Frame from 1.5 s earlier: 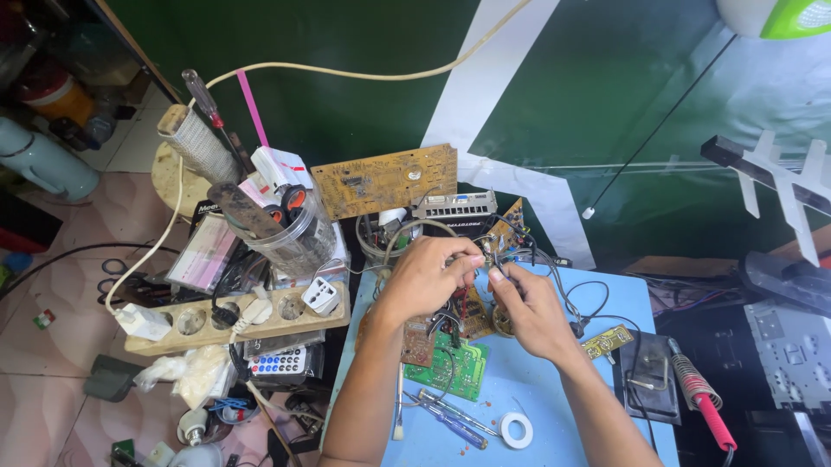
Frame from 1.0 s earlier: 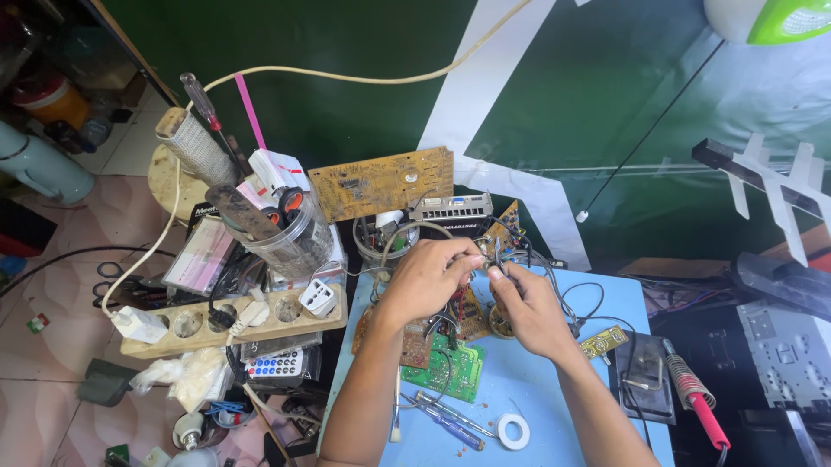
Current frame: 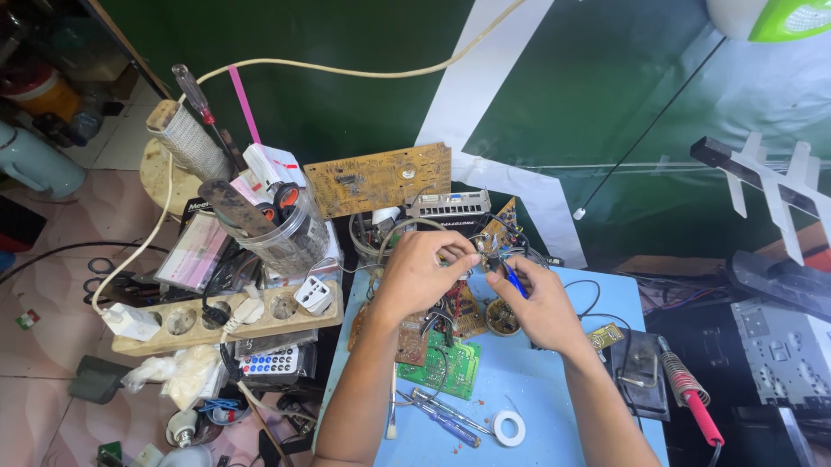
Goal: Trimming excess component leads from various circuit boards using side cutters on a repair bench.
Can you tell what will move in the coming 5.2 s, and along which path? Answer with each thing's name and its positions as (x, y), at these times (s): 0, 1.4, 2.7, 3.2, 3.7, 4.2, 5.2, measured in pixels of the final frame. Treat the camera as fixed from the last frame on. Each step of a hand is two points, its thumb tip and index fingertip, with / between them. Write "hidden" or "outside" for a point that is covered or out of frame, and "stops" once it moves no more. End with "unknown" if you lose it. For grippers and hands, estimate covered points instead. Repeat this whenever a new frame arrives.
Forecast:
blue-handled side cutters: (510, 275) (504, 287) (508, 294) (504, 295) (504, 295) stops
thin dark wire: (475, 258) (474, 271) stops
left hand: (470, 258)/(479, 256) (474, 276)/(478, 267) (471, 282)/(463, 264) (474, 284)/(468, 267) (472, 287)/(472, 268) (475, 283)/(474, 268) (476, 276)/(476, 270)
right hand: (494, 273)/(497, 285) (487, 294)/(496, 302) (488, 298)/(499, 313) (488, 293)/(497, 314) (488, 291)/(498, 313) stops

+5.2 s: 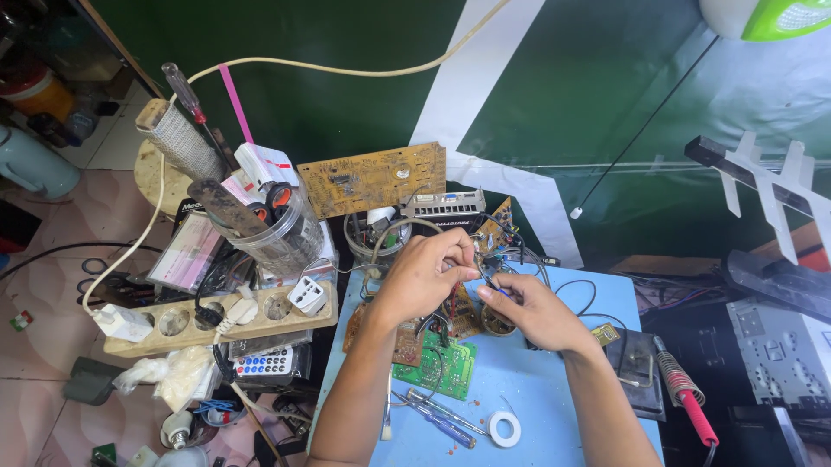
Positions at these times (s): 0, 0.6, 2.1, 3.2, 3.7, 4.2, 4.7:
left hand: (471, 275)/(471, 270) (466, 274)/(472, 267) (474, 268)/(478, 274) (471, 272)/(477, 274) (475, 265)/(478, 282) (470, 266)/(474, 279) (462, 260)/(471, 271)

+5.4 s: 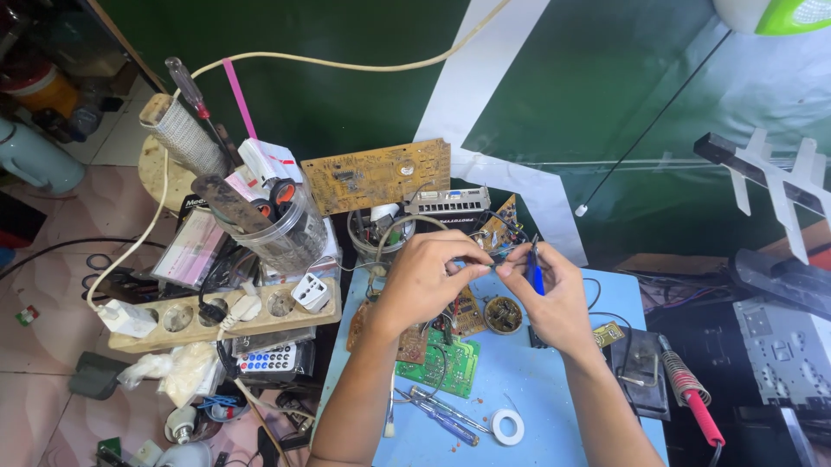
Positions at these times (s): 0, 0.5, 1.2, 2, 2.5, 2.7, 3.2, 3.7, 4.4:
blue-handled side cutters: (535, 270) (534, 273) (535, 275) (512, 288) stops
right hand: (501, 268)/(508, 260) (500, 273)/(506, 263) (500, 270)/(509, 265) (488, 287)/(495, 303) (493, 285)/(498, 304) (493, 283)/(497, 307) (491, 281)/(497, 311) (490, 282)/(494, 304) (487, 277)/(499, 309)

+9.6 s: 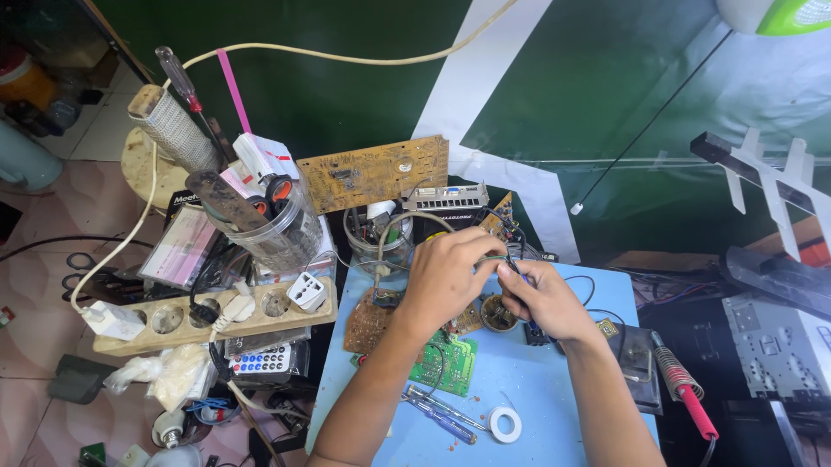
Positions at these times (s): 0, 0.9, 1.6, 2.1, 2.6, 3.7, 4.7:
left hand: (495, 258)/(501, 258) (496, 255)/(497, 265) (492, 266)/(496, 266) (491, 266)/(496, 267) (490, 269)/(495, 268) (490, 260)/(495, 270) (492, 268)/(499, 276)
right hand: (498, 264)/(508, 305) (497, 274)/(503, 303) (495, 277)/(498, 307) (498, 279)/(500, 308) (493, 274)/(499, 300) (498, 273)/(504, 303) (501, 285)/(501, 317)

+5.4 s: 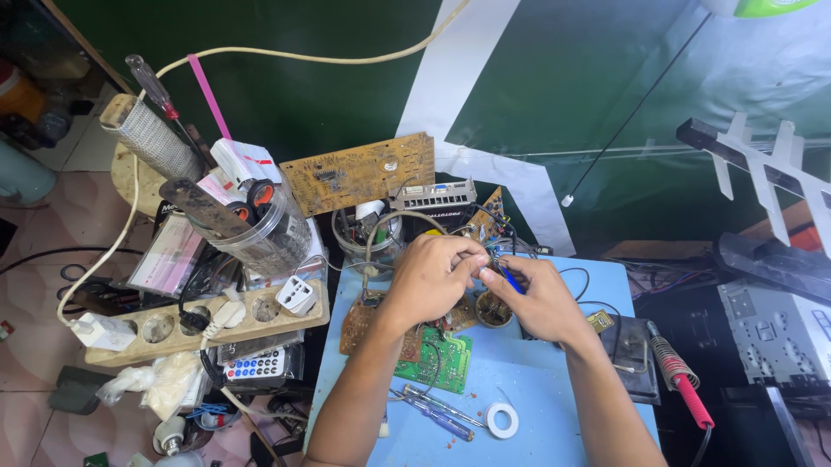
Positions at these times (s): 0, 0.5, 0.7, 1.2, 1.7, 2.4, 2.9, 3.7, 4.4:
left hand: (479, 256)/(486, 268) (482, 258)/(495, 265) (484, 259)/(496, 263) (485, 259)/(498, 263) (484, 259)/(493, 260) (486, 262)/(493, 264) (480, 257)/(489, 265) (486, 258)/(498, 271) (469, 254)/(484, 251)
right hand: (482, 269)/(492, 295) (490, 271)/(499, 283) (489, 272)/(497, 284) (489, 271)/(504, 292) (488, 270)/(504, 294) (488, 267)/(500, 294) (489, 266)/(502, 290) (494, 266)/(501, 295) (488, 265)/(498, 275)

